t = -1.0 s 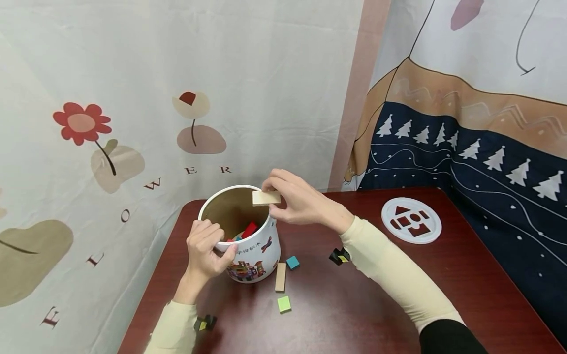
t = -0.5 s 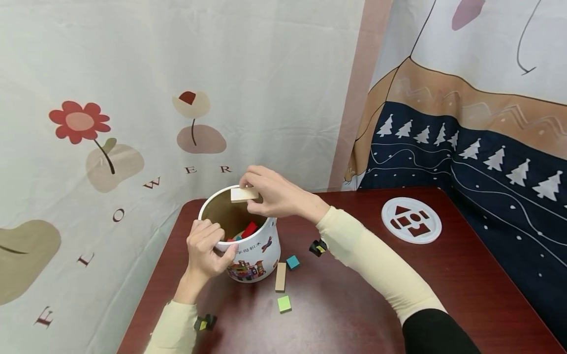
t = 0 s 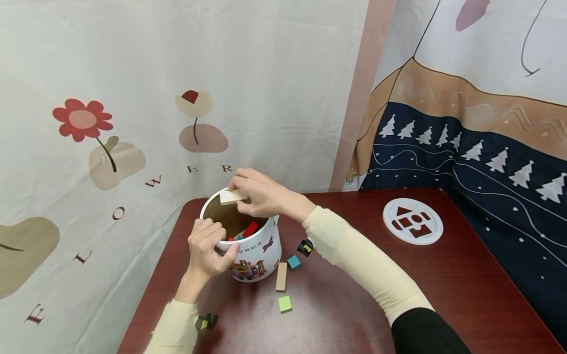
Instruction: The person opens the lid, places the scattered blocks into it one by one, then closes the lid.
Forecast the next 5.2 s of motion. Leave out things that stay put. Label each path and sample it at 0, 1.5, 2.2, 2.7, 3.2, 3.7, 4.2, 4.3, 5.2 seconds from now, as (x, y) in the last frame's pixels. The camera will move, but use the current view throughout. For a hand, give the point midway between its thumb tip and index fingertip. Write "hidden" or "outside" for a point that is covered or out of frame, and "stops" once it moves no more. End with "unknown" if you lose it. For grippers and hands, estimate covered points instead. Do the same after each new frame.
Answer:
teal cube block: (294, 263) (294, 263) (294, 263) (294, 263) (294, 263) (293, 262) (295, 265) (295, 265) (298, 244)
right hand: (227, 198) (234, 206) (277, 219) (282, 245) (282, 263) (283, 267) (284, 269) (285, 269) (289, 249)

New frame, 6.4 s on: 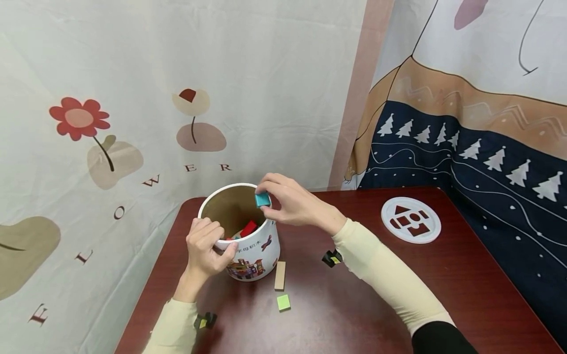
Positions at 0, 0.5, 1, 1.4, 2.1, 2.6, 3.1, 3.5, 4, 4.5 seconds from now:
teal cube block: (263, 200) (243, 203) (237, 206) (234, 235) stops
right hand: (252, 203) (232, 205) (226, 210) (222, 211) (217, 213) (239, 220) (266, 242) (274, 264) (268, 302) (272, 313)

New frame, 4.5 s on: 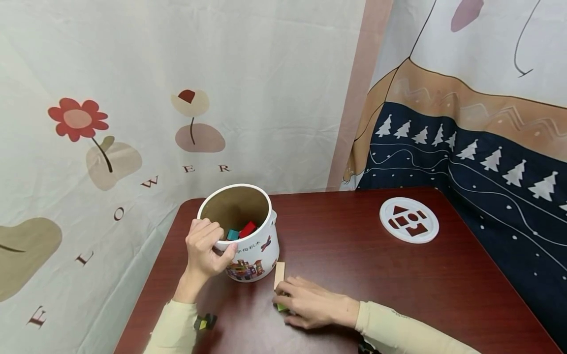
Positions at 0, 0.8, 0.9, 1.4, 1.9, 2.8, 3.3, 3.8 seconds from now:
lime green cube block: (282, 305) (283, 308) (283, 308) (282, 280) (280, 239) (253, 203) (243, 204) (240, 204)
right hand: (271, 314) (275, 314) (275, 313) (270, 284) (266, 243) (239, 206) (230, 206) (225, 208)

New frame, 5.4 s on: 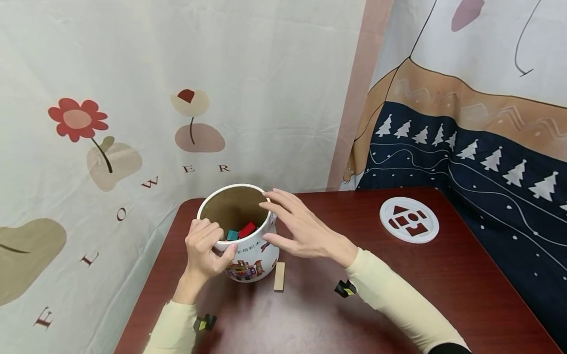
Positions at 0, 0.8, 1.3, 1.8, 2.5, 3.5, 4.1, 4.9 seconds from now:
plain wooden rectangular block: (279, 276) (279, 276) (279, 276) (279, 278) (283, 280) (294, 248) (290, 211) (245, 198)
right hand: (255, 223) (275, 255) (271, 279) (269, 281) (274, 282) (285, 250) (279, 213) (236, 199)

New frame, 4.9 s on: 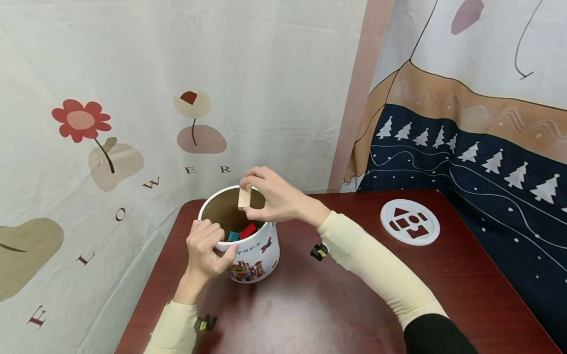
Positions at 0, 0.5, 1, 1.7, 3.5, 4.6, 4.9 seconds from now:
white shape-sorter lid: (410, 222) (410, 222) (410, 222) (410, 222) (410, 220) (406, 215) (382, 199)
right hand: (236, 200) (225, 203) (219, 203) (258, 204) (390, 237) (391, 232) (369, 221)

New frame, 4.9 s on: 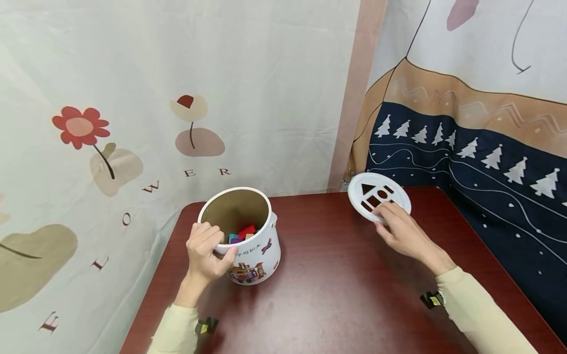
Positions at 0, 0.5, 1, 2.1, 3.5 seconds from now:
white shape-sorter lid: (379, 199) (316, 187) (275, 191) (235, 215) hidden
left hand: (215, 248) (215, 248) (216, 247) (205, 229) unknown
right hand: (368, 220) (311, 211) (273, 216) (243, 235) unknown

